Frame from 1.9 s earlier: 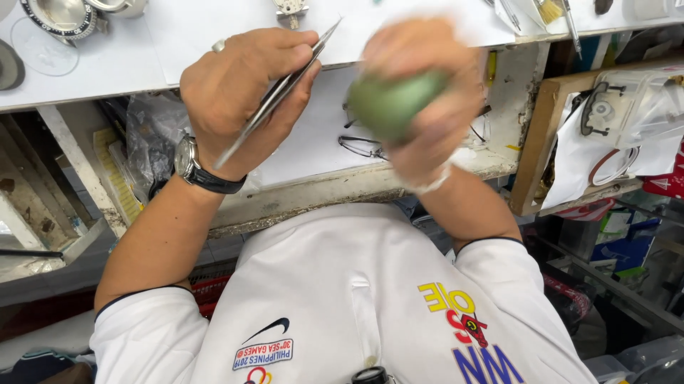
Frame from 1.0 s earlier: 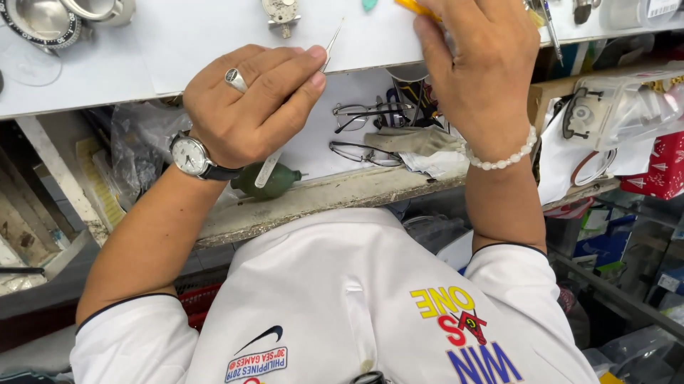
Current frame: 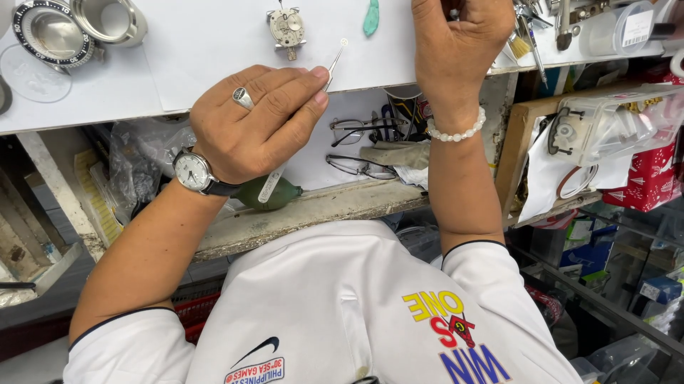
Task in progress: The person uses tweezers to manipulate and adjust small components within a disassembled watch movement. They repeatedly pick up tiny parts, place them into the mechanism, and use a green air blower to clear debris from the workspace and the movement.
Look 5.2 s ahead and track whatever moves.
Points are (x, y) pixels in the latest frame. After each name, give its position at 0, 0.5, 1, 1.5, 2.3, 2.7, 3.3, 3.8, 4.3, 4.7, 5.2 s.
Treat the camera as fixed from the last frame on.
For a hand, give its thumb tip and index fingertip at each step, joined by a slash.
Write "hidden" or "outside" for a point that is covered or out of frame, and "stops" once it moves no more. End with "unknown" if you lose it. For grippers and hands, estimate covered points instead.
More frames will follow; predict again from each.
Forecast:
steel tweezers: (300, 126) (297, 126) (296, 128) (296, 128) (296, 127) (297, 126) (297, 126) (296, 126) (353, 164) (372, 158) (364, 102)
yellow oiler pen: (407, 49) (403, 57) (381, 59) (379, 58) (379, 61) (376, 60) (377, 60) (437, 43) (441, 36) stops
tiny watch wheel: (344, 43) (340, 39) (338, 41) (337, 41) (337, 41) (338, 41) (339, 41) (339, 38) (333, 60) (316, 72) (297, 31)
left hand: (316, 89)/(318, 98) (311, 84)/(319, 89) (309, 85)/(317, 89) (309, 88)/(316, 89) (309, 86)/(316, 91) (312, 87)/(318, 89) (312, 87)/(318, 89) (311, 86)/(314, 91) (335, 108)/(364, 118) (348, 125)/(376, 110) (316, 55)/outside
right hand: outside/(435, 15) (395, 58)/(398, 46) (375, 61)/(381, 48) (373, 60)/(379, 47) (374, 63)/(378, 51) (371, 63)/(376, 50) (373, 62)/(375, 51) (433, 40)/(437, 41) (353, 220)/(354, 213) (366, 136)/(360, 142) (350, 93)/(360, 88)

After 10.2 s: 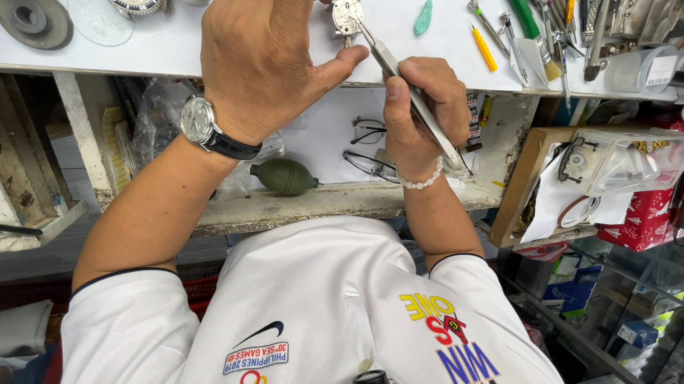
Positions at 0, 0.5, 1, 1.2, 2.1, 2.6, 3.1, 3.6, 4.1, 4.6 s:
steel tweezers: (408, 94) (408, 94) (406, 93) (406, 93) (425, 85) (410, 86) (404, 89) stops
left hand: (356, 40)/outside (357, 40)/outside (355, 39)/outside (356, 41)/outside (363, 49)/outside (363, 44)/outside (368, 47)/outside (363, 38)/outside stops
right hand: (397, 81)/(406, 70) (397, 81)/(405, 70) (395, 80)/(406, 69) (397, 80)/(406, 69) (429, 96)/(437, 66) (395, 87)/(414, 72) (388, 91)/(408, 74) stops

